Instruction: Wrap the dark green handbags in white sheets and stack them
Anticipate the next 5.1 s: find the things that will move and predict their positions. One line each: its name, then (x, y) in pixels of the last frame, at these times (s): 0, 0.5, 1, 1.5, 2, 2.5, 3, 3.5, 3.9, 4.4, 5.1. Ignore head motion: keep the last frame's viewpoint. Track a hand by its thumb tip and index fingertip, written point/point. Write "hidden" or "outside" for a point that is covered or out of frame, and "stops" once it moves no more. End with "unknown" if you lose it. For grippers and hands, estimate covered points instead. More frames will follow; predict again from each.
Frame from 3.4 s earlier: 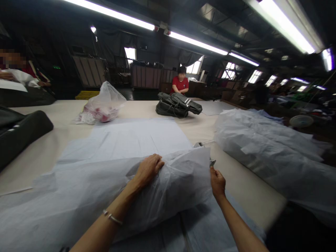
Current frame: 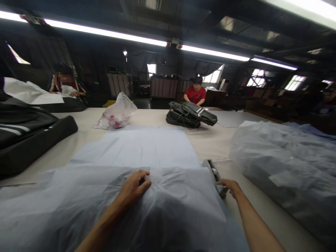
handbag wrapped in white sheet: (129, 206) (136, 206) (122, 209) (103, 211) (108, 213) (106, 213) (99, 210) (101, 209) (100, 211) (90, 213) (90, 208)
left hand: (149, 181)/(151, 180) (151, 180)/(148, 183) (151, 181)/(151, 178) (150, 183)/(151, 183) (152, 182)/(150, 185) (150, 183)/(150, 184) (150, 183)/(149, 185) (151, 182)/(150, 183) (150, 182)/(150, 182) (150, 183)/(152, 177) (142, 188)/(153, 181)

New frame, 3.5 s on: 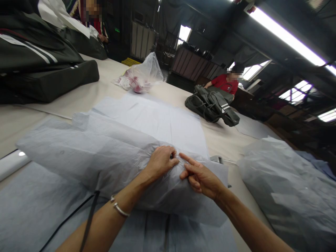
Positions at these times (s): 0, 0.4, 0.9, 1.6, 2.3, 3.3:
handbag wrapped in white sheet: (129, 165) (128, 165) (117, 163) (117, 159) (126, 164) (127, 166)
left hand: (176, 159)/(175, 159) (175, 159)/(175, 158) (174, 159)/(176, 154) (169, 161)/(178, 159) (166, 165)/(177, 161) (163, 163)/(174, 160)
right hand: (184, 164)/(180, 155) (184, 160)/(180, 155) (179, 157)/(179, 155) (179, 158)/(178, 156) (199, 148)/(194, 142) (168, 137)/(167, 134)

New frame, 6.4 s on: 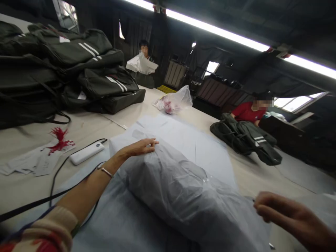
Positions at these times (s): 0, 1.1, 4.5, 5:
handbag wrapped in white sheet: (184, 196) (139, 151) outside outside
left hand: (155, 150)/(152, 150) (155, 152)/(154, 152) outside unknown
right hand: (246, 216)/(251, 224) (160, 163)/(159, 147) unknown

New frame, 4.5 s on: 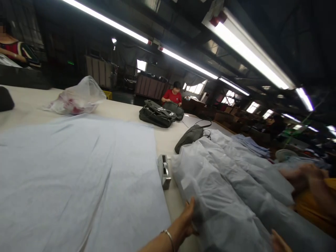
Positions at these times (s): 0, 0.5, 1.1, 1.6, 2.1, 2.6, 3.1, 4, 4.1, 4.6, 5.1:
handbag wrapped in white sheet: (220, 206) (203, 205) (177, 203) stops
white wrapping sheet: (52, 178) (52, 178) (52, 178) (52, 178) (29, 216) (25, 215) (39, 214) (26, 220) (21, 224) (24, 210) (19, 213)
white wrapping sheet: (129, 185) (129, 185) (129, 185) (129, 185) (128, 205) (127, 205) (121, 214) (78, 239) (85, 234) (104, 212) (91, 212)

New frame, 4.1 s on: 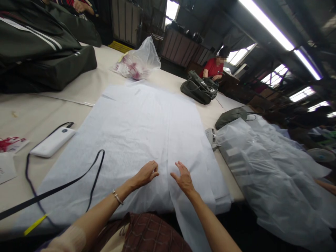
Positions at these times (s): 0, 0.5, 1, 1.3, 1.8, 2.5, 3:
white wrapping sheet: (121, 146) (122, 137) (121, 136) (122, 135) (122, 137) stops
white wrapping sheet: (186, 157) (189, 151) (186, 149) (191, 148) (196, 153) (196, 148) (197, 144)
left hand: (158, 173)/(156, 173) (144, 153)/(143, 156) (145, 161)/(143, 166) (142, 158)/(141, 162) stops
right hand: (172, 173)/(175, 165) (174, 170)/(172, 168) (174, 176)/(173, 178) (182, 161)/(181, 162) (182, 161)/(181, 164) (192, 150)/(190, 151) (186, 152)/(187, 155)

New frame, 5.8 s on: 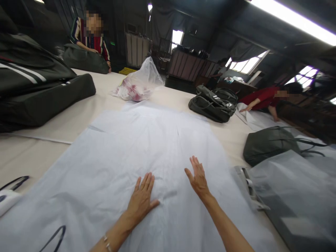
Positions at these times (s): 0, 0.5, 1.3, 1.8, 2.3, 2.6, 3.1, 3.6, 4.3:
white wrapping sheet: (110, 178) (116, 157) (120, 155) (120, 153) (127, 149) (130, 145) (131, 141) (128, 142) (130, 144)
white wrapping sheet: (207, 189) (197, 171) (195, 168) (193, 166) (190, 161) (192, 158) (191, 151) (192, 147) (192, 145)
left hand: (157, 198)/(155, 177) (145, 197)/(154, 186) (163, 148)/(161, 138) (159, 144)/(159, 144) (160, 144)/(160, 145) (154, 137)/(153, 139) (158, 139)/(156, 142) (162, 145)/(161, 142) (166, 153)/(164, 143)
right hand: (186, 169)/(188, 161) (179, 156)/(182, 150) unknown

